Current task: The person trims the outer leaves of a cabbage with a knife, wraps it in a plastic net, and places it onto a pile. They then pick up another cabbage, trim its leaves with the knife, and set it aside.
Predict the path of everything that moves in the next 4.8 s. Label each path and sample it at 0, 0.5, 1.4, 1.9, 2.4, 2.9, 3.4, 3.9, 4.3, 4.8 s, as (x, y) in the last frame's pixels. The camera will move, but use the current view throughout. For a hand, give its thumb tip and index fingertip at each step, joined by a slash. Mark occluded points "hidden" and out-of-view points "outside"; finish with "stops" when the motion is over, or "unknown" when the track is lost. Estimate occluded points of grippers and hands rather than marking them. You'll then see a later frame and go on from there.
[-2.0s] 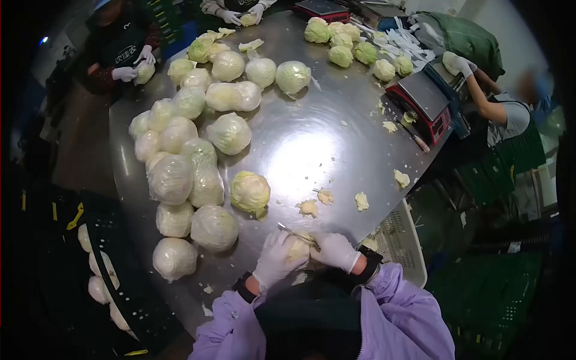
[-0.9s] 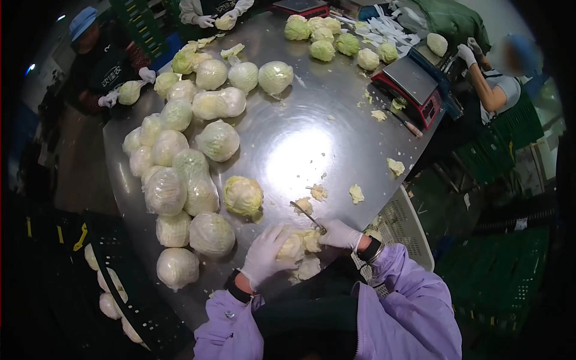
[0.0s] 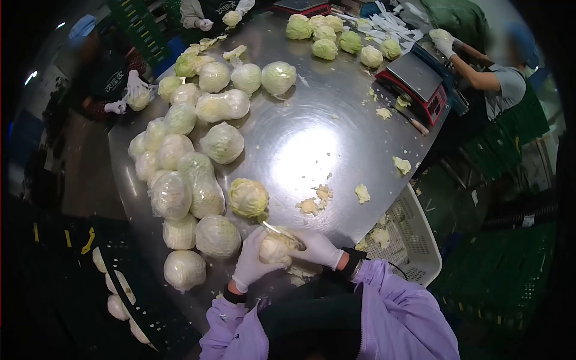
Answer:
pale cabbage: (275, 248) (280, 245) (279, 245) (289, 241) (297, 238) (302, 229) (303, 222) (310, 225) (304, 229) (317, 230)
curved knife: (287, 236) (300, 235) (357, 201) (340, 219) (328, 228) (317, 220) (311, 218) (327, 199) (323, 205) (318, 213)
loose cabbage leaf: hidden hidden (313, 256) (318, 223) (348, 169) stops
right hand: (289, 253)/(288, 228) (299, 247)/(295, 225) (356, 220)/(363, 205) (329, 236)/(324, 229) (319, 255)/(322, 222) (316, 240)/(315, 213) (319, 228)/(321, 209) (328, 205)/(330, 200) (349, 213)/(357, 193) (318, 227)/(319, 209)

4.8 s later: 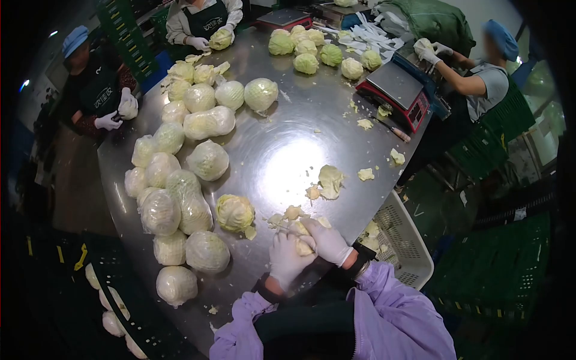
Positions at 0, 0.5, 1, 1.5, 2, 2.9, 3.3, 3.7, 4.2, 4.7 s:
pale cabbage: (302, 241) (306, 236) (302, 240) (304, 242) (277, 257) (273, 247) (269, 256) (268, 254) (302, 181) (305, 110)
curved knife: (302, 225) (304, 209) (306, 225) (310, 221) (316, 205) (313, 235) (300, 247) (325, 226) (320, 202) (334, 133)
left hand: (313, 253)/(296, 231) (314, 251)/(296, 223) (310, 255)/(292, 224) (309, 259)/(294, 226) (278, 278)/(260, 243) (245, 252)/(271, 241) (255, 270)/(260, 246) (239, 259)/(261, 241) (252, 237)/(228, 218) (248, 224)/(214, 205)
right hand: (304, 238)/(304, 221) (308, 221)/(308, 216) (315, 236)/(315, 220) (309, 225)/(311, 221) (320, 214)/(326, 207) (305, 250)/(309, 232) (291, 263)/(292, 245) (321, 236)/(323, 219) (322, 179)/(304, 182) (327, 124)/(320, 131)

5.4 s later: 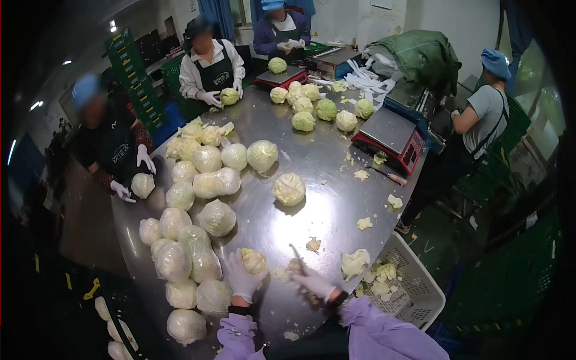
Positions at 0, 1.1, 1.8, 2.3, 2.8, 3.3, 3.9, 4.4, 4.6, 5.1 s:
pale cabbage: (289, 189) (300, 159) (328, 127) stops
yellow-green cabbage: (252, 263) (275, 293) (280, 296) (285, 297) (288, 293) (283, 306) (285, 299) (281, 297) (283, 295) (274, 307)
curved knife: (301, 263) (286, 186) (413, 230) (311, 306) (307, 302) (306, 306) (286, 296) (286, 292) (285, 288) (300, 275)
left hand: (266, 272)/(237, 251) (286, 304)/(260, 280) (292, 312)/(259, 282) (298, 310)/(272, 289) (299, 302)/(277, 284) (278, 316)/(258, 302) (300, 309)/(271, 289) (296, 307)/(272, 291) (298, 304)/(270, 286) (282, 320)/(262, 295)
right hand: (294, 278)/(292, 269) (288, 181)/(284, 173) (404, 241)/(410, 226) (315, 311)/(317, 301) (311, 305)/(314, 303) (301, 306)/(297, 307) (295, 303)/(298, 287) (297, 298)/(295, 284) (296, 295)/(294, 282) (301, 284)/(300, 278)

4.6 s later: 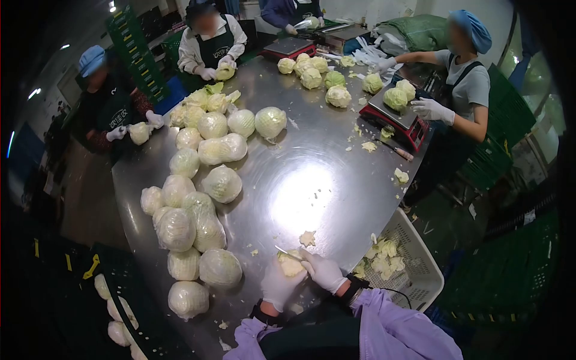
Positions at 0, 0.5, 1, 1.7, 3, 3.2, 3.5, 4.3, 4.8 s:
yellow-green cabbage: (291, 264) (281, 276) (287, 282) (303, 268) (300, 283) (301, 284) (306, 285) (278, 291) (285, 286)
curved knife: (292, 256) (308, 243) (314, 251) (313, 260) hidden hidden (312, 267) (312, 260) (296, 265)
left hand: (307, 272)/(278, 253) (289, 290)/(269, 264) (292, 291)/(267, 266) (310, 272)/(291, 256) (313, 294)/(290, 270) (313, 295)/(291, 271) (316, 298)/(298, 271) (286, 316)/(266, 280) (294, 309)/(273, 277)
right hand: (304, 264)/(302, 250) (308, 253)/(307, 246) (309, 261)/(314, 244) (318, 268)/(318, 256) (308, 277)/(310, 263) (309, 279)/(310, 266) (316, 283)/(317, 270) (310, 276)/(316, 265) (302, 280)/(300, 267)

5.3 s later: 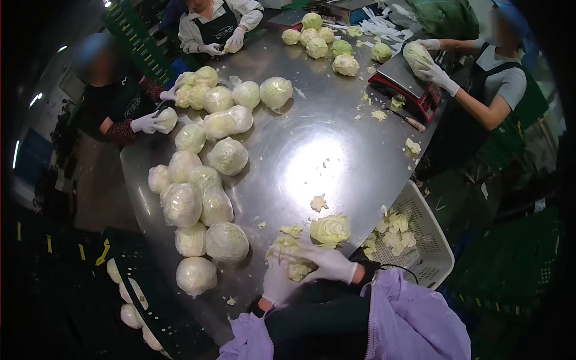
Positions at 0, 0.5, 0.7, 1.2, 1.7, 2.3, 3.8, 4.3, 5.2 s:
yellow-green cabbage: (292, 258) (271, 266) (270, 267) (286, 250) (294, 245) (287, 239) (343, 137) (344, 78) (344, 78)
curved knife: (292, 253) (317, 224) (323, 225) (342, 225) (321, 219) (312, 222) (351, 160) (353, 190) hidden
left hand: (308, 280)/(285, 249) (252, 273)/(269, 255) (236, 267)/(268, 249) (258, 243)/(283, 236) (265, 234)/(291, 228) (279, 248)/(260, 235) (283, 258)/(274, 246) (310, 247)/(309, 234) (184, 206)/(161, 199)
right hand: (304, 272)/(299, 253) (319, 240)/(317, 223) (325, 236)/(323, 225) (332, 254)/(332, 255) (314, 244)/(313, 239) (302, 245)/(312, 241) (354, 141)/(341, 143) (349, 203)/(345, 204) (233, 252)/(218, 237)

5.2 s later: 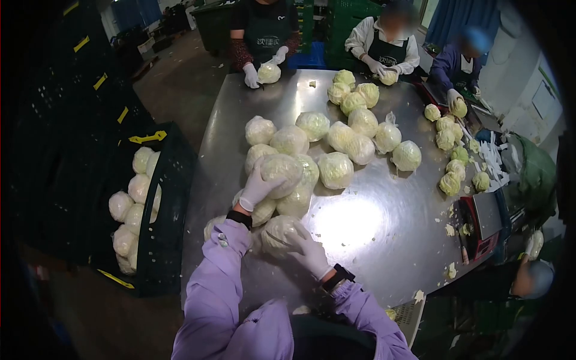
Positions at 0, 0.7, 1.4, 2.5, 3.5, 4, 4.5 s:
curved knife: hidden (366, 266) (359, 298) (354, 311) (355, 287) (361, 285) (365, 285)
plastic-wrapped cabbage: (282, 237) (340, 259) (333, 292) (344, 291) (332, 290) (334, 291) (326, 296)
plastic-wrapped cabbage: (279, 175) (342, 207) stops
left hand: (283, 181)/(263, 155) (343, 264)/(343, 238) (336, 313)/(335, 274) (356, 304)/(354, 272) (333, 312)/(333, 280) (339, 306)/(336, 277) (330, 302)/(335, 283)
right hand: (290, 250)/(290, 230) (352, 275)/(357, 262) (349, 305)/(348, 300) (351, 320)/(357, 320) (348, 304)/(353, 290) (350, 305)/(356, 299) (345, 298)/(350, 300)

